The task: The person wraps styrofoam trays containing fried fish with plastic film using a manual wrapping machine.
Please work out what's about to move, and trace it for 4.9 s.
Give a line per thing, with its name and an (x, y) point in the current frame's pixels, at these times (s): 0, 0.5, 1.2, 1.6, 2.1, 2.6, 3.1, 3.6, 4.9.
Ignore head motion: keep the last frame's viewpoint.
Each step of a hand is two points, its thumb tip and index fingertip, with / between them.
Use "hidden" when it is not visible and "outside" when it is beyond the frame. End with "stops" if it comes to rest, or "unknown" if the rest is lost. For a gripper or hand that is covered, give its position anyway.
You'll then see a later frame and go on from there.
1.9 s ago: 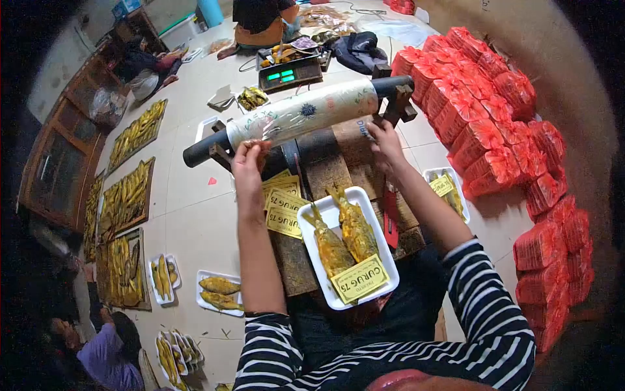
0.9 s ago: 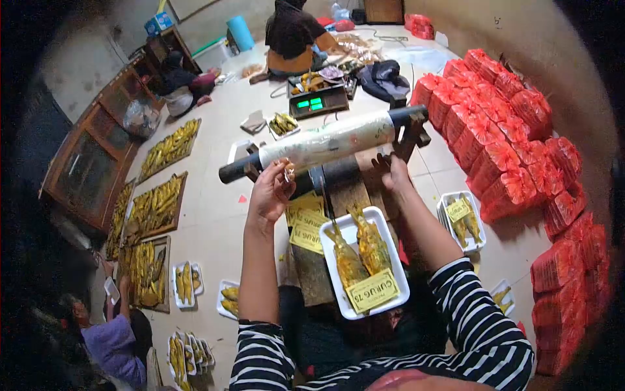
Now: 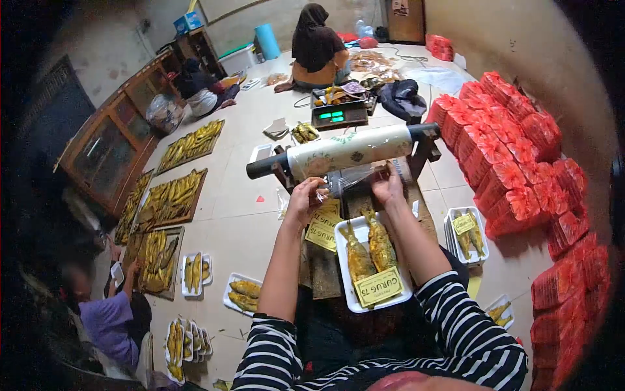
white foam tray with two fried fish: (372, 261) (372, 261) (371, 260) (370, 268) (374, 294) (371, 289) (355, 300) (369, 284) (369, 283)
red utility knife: (404, 237) (404, 237) (404, 237) (404, 237) (404, 237) (404, 237) (425, 220) (440, 207) (409, 249)
left hand: (317, 181)/(323, 182) (325, 210)/(327, 211) (355, 300)/(358, 300) (359, 313)/(361, 311) (360, 323)/(372, 318) (364, 301)/(333, 273) (342, 238)/(347, 248) (335, 254)/(336, 257) (342, 260)/(329, 247)
right hand: (389, 162)/(385, 163) (430, 176)/(421, 177) (426, 290)/(413, 294) (411, 295)/(396, 292) (389, 328)/(385, 328) (393, 255)/(390, 243) (408, 321)/(390, 320) (436, 227)/(441, 214) (331, 246)/(322, 238)

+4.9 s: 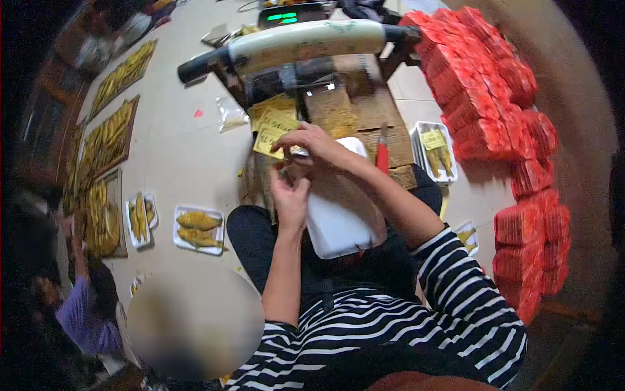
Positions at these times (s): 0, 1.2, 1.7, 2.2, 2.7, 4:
white foam tray with two fried fish: (342, 203) (477, 182) (441, 151) (438, 149) (440, 151) (438, 141)
left hand: (307, 176)/(288, 160) (438, 158)/(436, 161) (415, 162)/(417, 169) (424, 155)/(419, 148) (428, 158)/(424, 157) (451, 147)/(427, 135)
right hand: (291, 157)/(279, 149) (493, 196)/(488, 193) (460, 156)/(456, 159) (458, 154)/(460, 156) (459, 154)/(459, 155) (453, 141)/(458, 136)

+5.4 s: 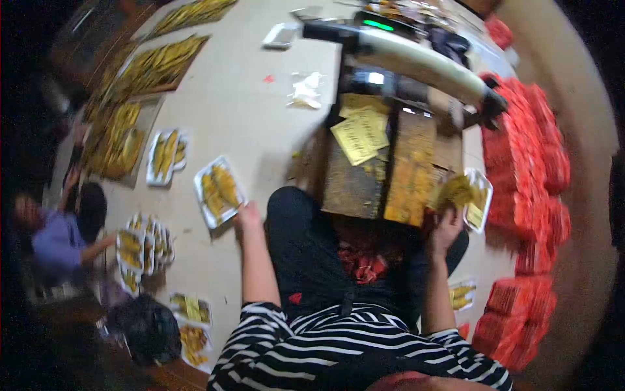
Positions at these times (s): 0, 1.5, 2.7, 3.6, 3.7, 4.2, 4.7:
white foam tray with two fried fish: (220, 192) (406, 191) stops
yellow paper label: (454, 193) (406, 219) stops
small piece of fish tail: hidden (410, 142) hidden hidden hidden (374, 141) (265, 138)
left hand: (241, 200)/(241, 200) (278, 164)/(271, 154) (434, 177)/(425, 160) (431, 177)/(421, 169) (429, 178)/(419, 170) (428, 177)/(419, 170) (290, 142)/(275, 125)
right hand: (449, 208)/(452, 200) (444, 197)/(451, 186) (474, 111)/(466, 109) (462, 116)/(462, 114) (462, 116)/(462, 114) (463, 116)/(464, 115) (472, 117)/(467, 116)

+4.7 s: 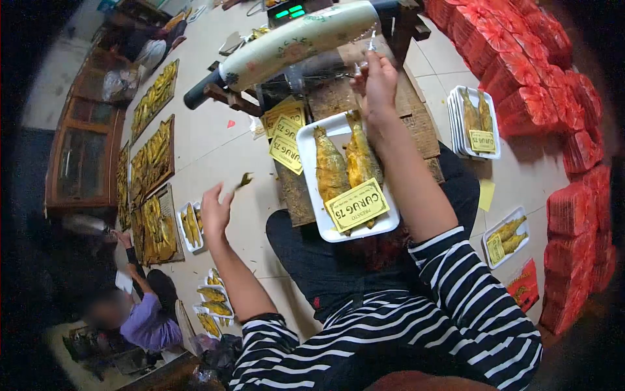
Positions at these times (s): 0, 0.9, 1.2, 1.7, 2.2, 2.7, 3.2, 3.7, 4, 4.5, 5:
white foam tray with two fried fish: (347, 176) (347, 176) (344, 183) (363, 194) (361, 209) (299, 167) (346, 190) (344, 193) (327, 200) (339, 191) (335, 185)
red utility knife: (394, 136) (394, 136) (394, 136) (394, 136) (394, 136) (394, 136) (383, 118) (306, 130) (408, 97) (396, 148) (396, 148)
roll of plastic film: (298, 44) (333, 35) hidden hidden hidden (298, 41) stops
yellow paper label: (356, 205) (356, 205) (358, 212) (379, 226) (374, 241) hidden hidden hidden hidden hidden hidden
small piece of fish tail: (245, 180) (249, 206) stops
left hand: (232, 193)/(219, 186) (312, 257)/(318, 257) (333, 234)/(333, 227) (310, 245)/(322, 242) (362, 242)/(364, 235) (226, 178)/(270, 175) (308, 162)/(305, 151) (303, 166)/(307, 160) (291, 176)/(297, 175) (292, 180)/(298, 173) (299, 182)/(294, 175)
right hand: (368, 52)/(364, 56) (429, 223)/(423, 236) (435, 206)/(420, 197) (406, 235)/(396, 233) (394, 247)/(401, 225) (387, 170)/(378, 136) (378, 128)/(378, 111) (331, 143)/(309, 131) (406, 106)/(391, 99) (389, 138)/(379, 130) (345, 123)/(347, 118)

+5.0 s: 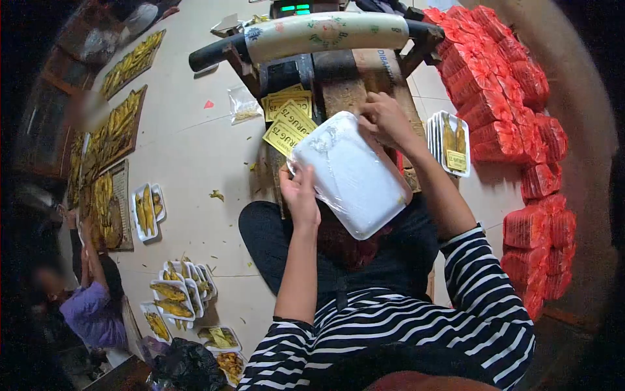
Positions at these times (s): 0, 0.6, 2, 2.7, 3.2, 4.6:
white foam tray with two fried fish: (352, 174) (345, 172) hidden hidden (459, 142) (459, 142)
white foam tray with two fried fish: (145, 211) (145, 211) (145, 211) (145, 211) (203, 223) (364, 174)
white foam tray with small fried fish: (158, 203) (158, 203) (158, 203) (158, 203) (222, 228) (207, 220)
yellow paper label: hidden hidden hidden (377, 101) (387, 146) (371, 213)
left hand: (308, 167)/(300, 160) (356, 162)/(314, 132) (199, 209)/(187, 213) (193, 207)/(184, 217) (220, 250)/(220, 252) (274, 133)/(283, 134)
right hand: (361, 119)/(364, 115) (363, 161)/(352, 133) (381, 114)/(375, 93) (397, 115)/(392, 109) (399, 153)/(399, 140) (411, 181)/(409, 171)

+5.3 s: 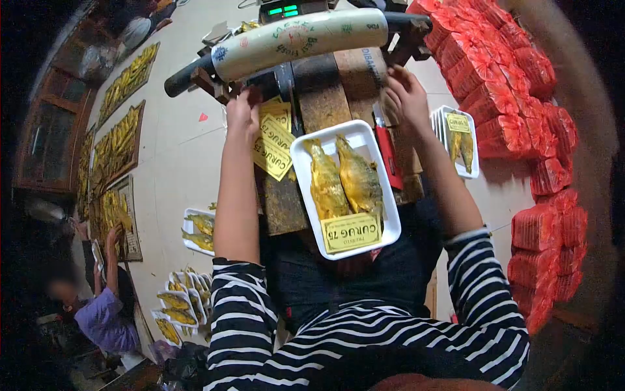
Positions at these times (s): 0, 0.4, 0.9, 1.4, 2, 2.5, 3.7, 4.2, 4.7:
roll of plastic film: (300, 42) (307, 43) (294, 47) (300, 52) (280, 54) (280, 54) (313, 32) (299, 50) hidden
yellow paper label: (352, 232) (352, 232) (352, 232) (365, 217) (357, 220) stops
left hand: (247, 88)/(248, 84) (250, 75)/(253, 72) (357, 222)/(339, 206) (360, 207)/(349, 202) (321, 204)/(308, 188) (264, 167)/(260, 159) (255, 69)/(260, 66) (314, 289)/(305, 286) (327, 250)/(328, 244)
right hand: (392, 79)/(393, 69) (357, 47)/(357, 42) (396, 34)/(374, 36) (390, 43)/(368, 42) (397, 225)/(403, 231) (459, 208)/(461, 216) (386, 29)/(377, 35) (445, 213)/(434, 228) (424, 219)/(416, 217)

